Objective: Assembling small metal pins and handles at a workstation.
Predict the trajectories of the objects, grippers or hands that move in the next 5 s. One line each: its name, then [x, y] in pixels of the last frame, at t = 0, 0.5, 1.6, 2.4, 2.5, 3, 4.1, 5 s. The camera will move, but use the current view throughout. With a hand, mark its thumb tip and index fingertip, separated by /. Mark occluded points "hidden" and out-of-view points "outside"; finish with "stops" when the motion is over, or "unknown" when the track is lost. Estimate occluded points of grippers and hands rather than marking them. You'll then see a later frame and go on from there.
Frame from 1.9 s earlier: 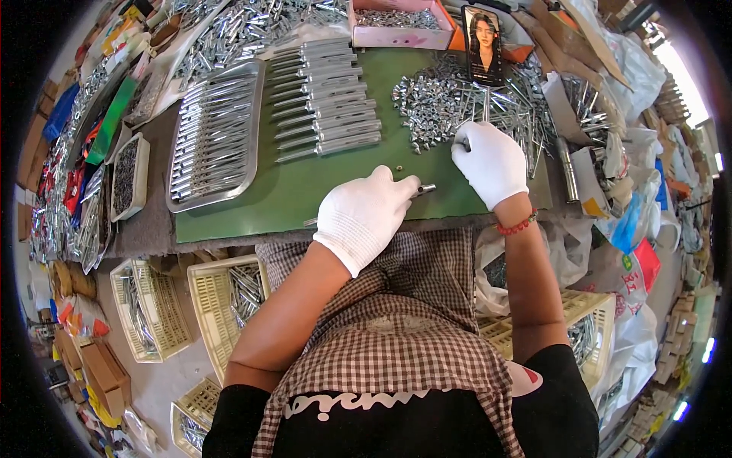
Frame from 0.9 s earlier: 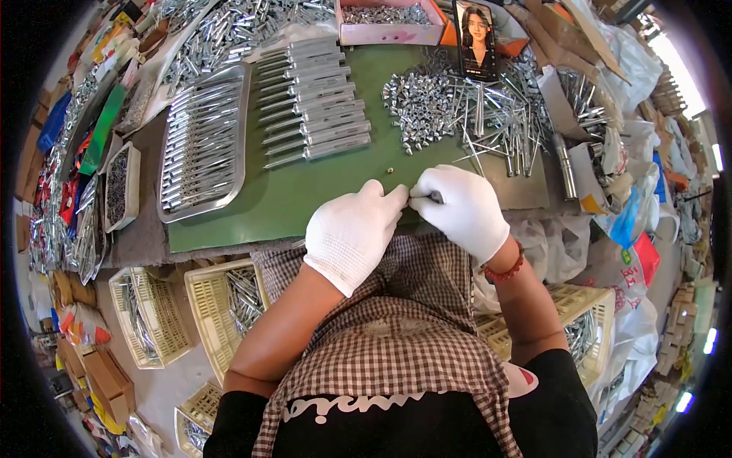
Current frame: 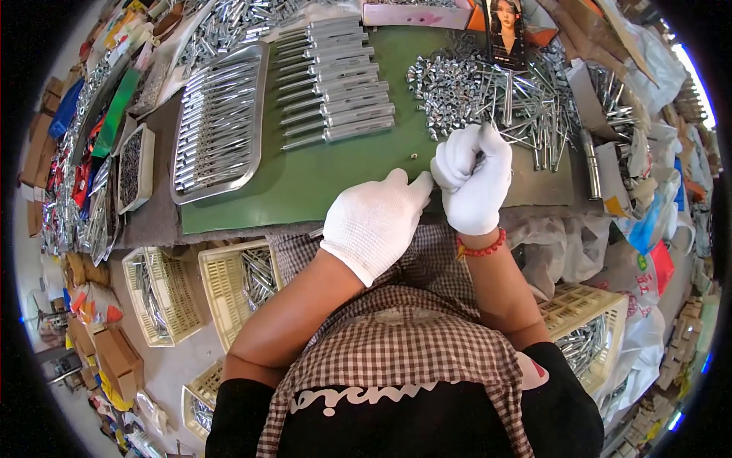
metal handle with shaft: [376, 208] [385, 193] hidden hidden hidden hidden hidden hidden
metal handle with shaft: [341, 134] [341, 134] [338, 135] [384, 191] [385, 190] [387, 192] [384, 194] [379, 195]
slim dark metal hand tool: [479, 153] [483, 152] hidden [478, 169] [478, 169] [480, 174] [452, 68] [463, 160]
left hand: [418, 202]/[417, 190] [419, 189]/[408, 185] [357, 139]/[357, 122] [408, 195]/[424, 169] [408, 192]/[429, 171] [413, 189]/[428, 172] [407, 186]/[417, 175] [408, 186]/[419, 173]
right hand: [490, 121]/[472, 170] [493, 122]/[478, 159] [468, 165]/[463, 144] [457, 168]/[444, 172] [455, 170]/[445, 172] [457, 174]/[452, 176] [444, 69]/[442, 67] [439, 168]/[440, 159]

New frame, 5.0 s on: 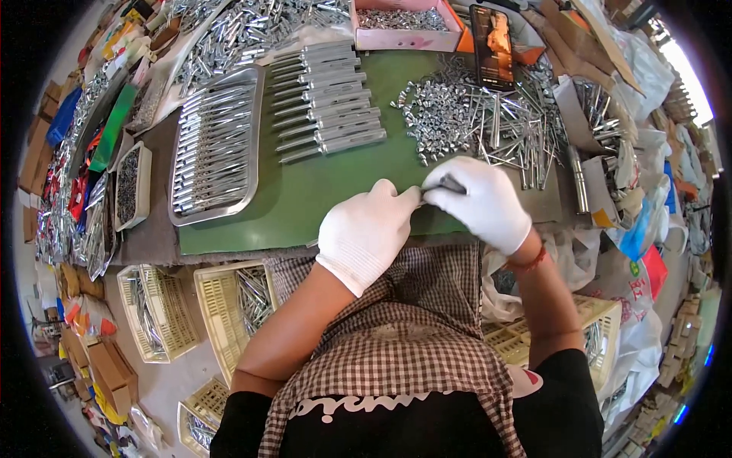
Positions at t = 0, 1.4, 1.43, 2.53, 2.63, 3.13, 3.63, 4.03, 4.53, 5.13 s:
metal handle with shaft: [335, 147] [335, 147] [335, 147] [335, 147] [335, 147] [335, 147] [335, 147] [335, 147] [333, 155] [368, 211]
slim dark metal hand tool: [452, 184] [466, 183] [468, 185] [455, 188] [458, 187] [472, 177] [482, 183] [463, 182] [464, 180] [449, 190]
left hand: [400, 210]/[410, 197] [398, 218]/[408, 207] [399, 218]/[409, 207] [406, 223]/[417, 203] [405, 222]/[413, 202] [406, 226]/[414, 210] [409, 217]/[397, 213] [260, 264]/[263, 248] [349, 157]/[350, 141] [396, 218]/[405, 189]
right hand: [429, 193]/[430, 183] [452, 187]/[448, 176] [452, 189]/[446, 177] [441, 201]/[443, 184] [464, 169]/[452, 176] [491, 148]/[459, 186] [503, 158]/[472, 192] [474, 152]/[449, 183] [450, 180]/[428, 172] [437, 191]/[429, 199]

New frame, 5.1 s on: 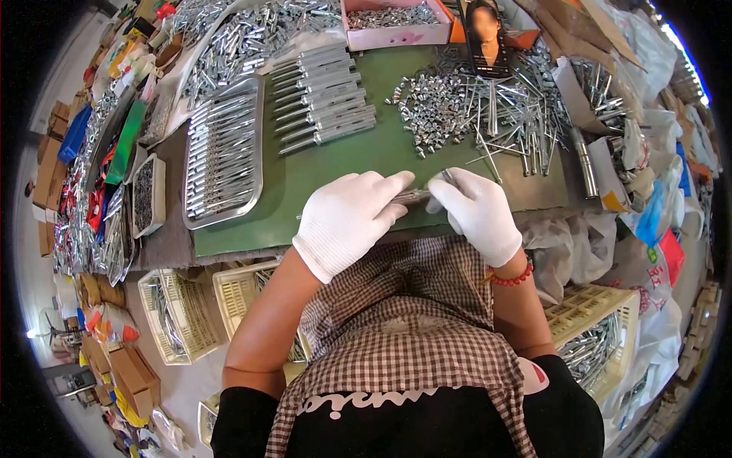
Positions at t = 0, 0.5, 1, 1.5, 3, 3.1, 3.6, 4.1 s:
metal handle with shaft: [368, 205] [373, 204] [371, 210] [369, 209] [377, 218] stops
slim dark metal hand tool: [450, 180] [454, 181] [452, 185] [444, 84] [462, 142] [457, 141] [482, 141] [457, 155]
left hand: [397, 210]/[405, 182] [392, 203]/[408, 182] [395, 209]/[411, 192] [398, 203]/[408, 189] [403, 212]/[409, 200] stops
right hand: [437, 181]/[431, 190] [435, 190]/[438, 187] [436, 189]/[445, 196] [438, 88]/[441, 86] [459, 147]/[463, 141] [455, 147]/[460, 141] [474, 145]/[476, 134] [456, 161]/[455, 153]

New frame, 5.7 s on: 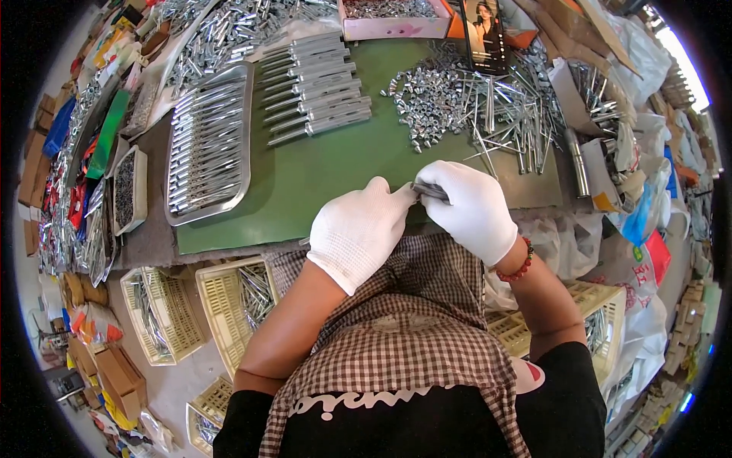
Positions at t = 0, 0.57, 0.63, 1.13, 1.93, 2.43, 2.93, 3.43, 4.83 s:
metal handle with shaft: [321, 127] [321, 127] [321, 127] [321, 127] [321, 127] [328, 135] [360, 191] [366, 195] [363, 209]
slim dark metal hand tool: [431, 191] [481, 150] [476, 152] [478, 151] [460, 160] [457, 152] [450, 166] [445, 180] hidden
left hand: [400, 209]/[408, 197] [405, 209]/[411, 190] [406, 209]/[412, 190] [408, 202]/[402, 200] [269, 258]/[264, 242] [349, 136]/[345, 122] [393, 204]/[396, 171] [394, 206]/[399, 179] [389, 203]/[396, 189]
right hand: [430, 193]/[424, 181] [500, 119]/[464, 154] [495, 122]/[461, 155] [485, 139]/[451, 173] [468, 127]/[445, 150] [443, 151]/[419, 141] [439, 167]/[421, 177] [430, 183]/[432, 193] [423, 142]/[420, 132]

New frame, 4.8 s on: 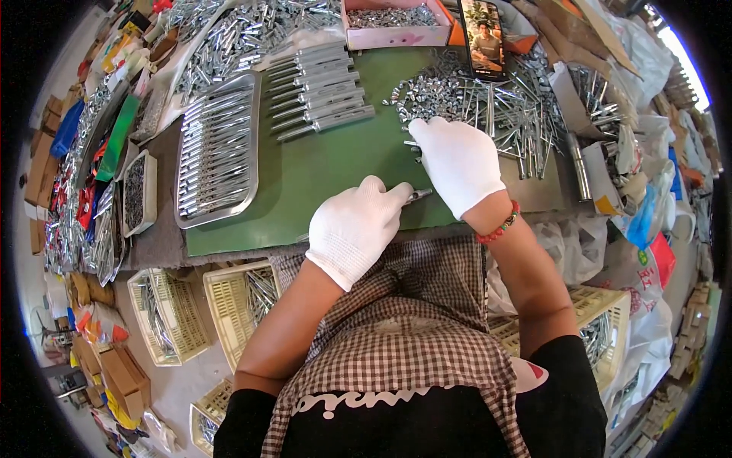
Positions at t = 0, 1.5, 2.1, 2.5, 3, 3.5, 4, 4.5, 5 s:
metal handle with shaft: [367, 214] [368, 217] [366, 218] [365, 218] [364, 218] [368, 215] [336, 173] [454, 172] [466, 180]
slim dark metal hand tool: hidden [449, 152] [435, 199] [440, 194] [440, 194] [462, 181] [508, 171] [498, 155] [531, 158]
thin metal rod with end fitting: hidden hidden hidden hidden hidden hidden [445, 147] [433, 125] [475, 130]
left hand: [392, 208]/[400, 194] [395, 210]/[403, 200] [394, 212]/[402, 194] [395, 212]/[405, 196] [394, 211]/[405, 197] [392, 211]/[402, 194] [375, 171]/[382, 144] [457, 156]/[459, 163] [468, 160]/[473, 163]
right hand: [426, 148]/[423, 138] [449, 156]/[442, 146] [428, 199]/[428, 193] [432, 199]/[438, 191] [429, 197]/[433, 187] [447, 180]/[442, 171] [493, 172]/[485, 176] [485, 159]/[499, 157] [517, 158]/[517, 155]

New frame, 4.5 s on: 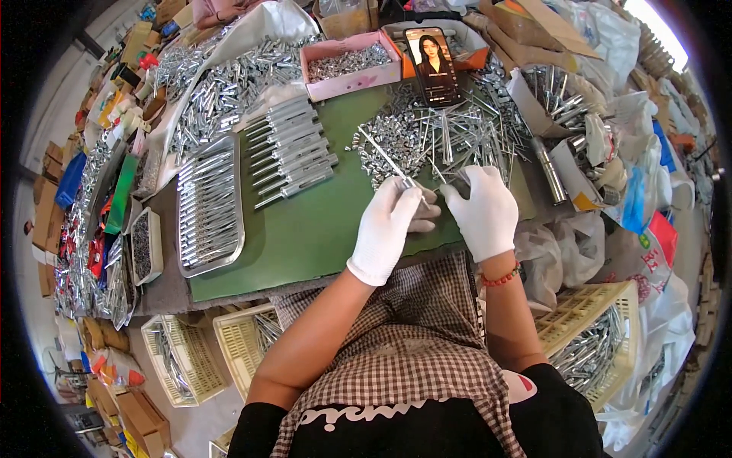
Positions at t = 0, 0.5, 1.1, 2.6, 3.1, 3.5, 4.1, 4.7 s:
metal handle with shaft: [412, 204] [428, 209] [415, 209] [410, 204] [415, 211] [417, 201] hidden hidden
slim dark metal hand tool: [462, 177] [492, 174] [474, 205] [457, 171] [480, 149] [459, 180] hidden hidden
thin metal rod with end fitting: [391, 163] [434, 159] [425, 179] [419, 176] [433, 185] hidden hidden hidden
left hand: [416, 188]/[422, 193] [429, 189]/[439, 190] [416, 183]/[435, 184] [416, 188]/[423, 183] [425, 197]/[431, 189] [429, 206]/[420, 176] [401, 198]/[405, 183] [314, 199]/[311, 183]
right hand: [450, 184]/[464, 179] [478, 178]/[478, 175] [461, 196]/[459, 187] [442, 168]/[445, 161] [460, 151]/[460, 156] [442, 184]/[442, 181] [663, 207]/[664, 209] [606, 155]/[600, 137]

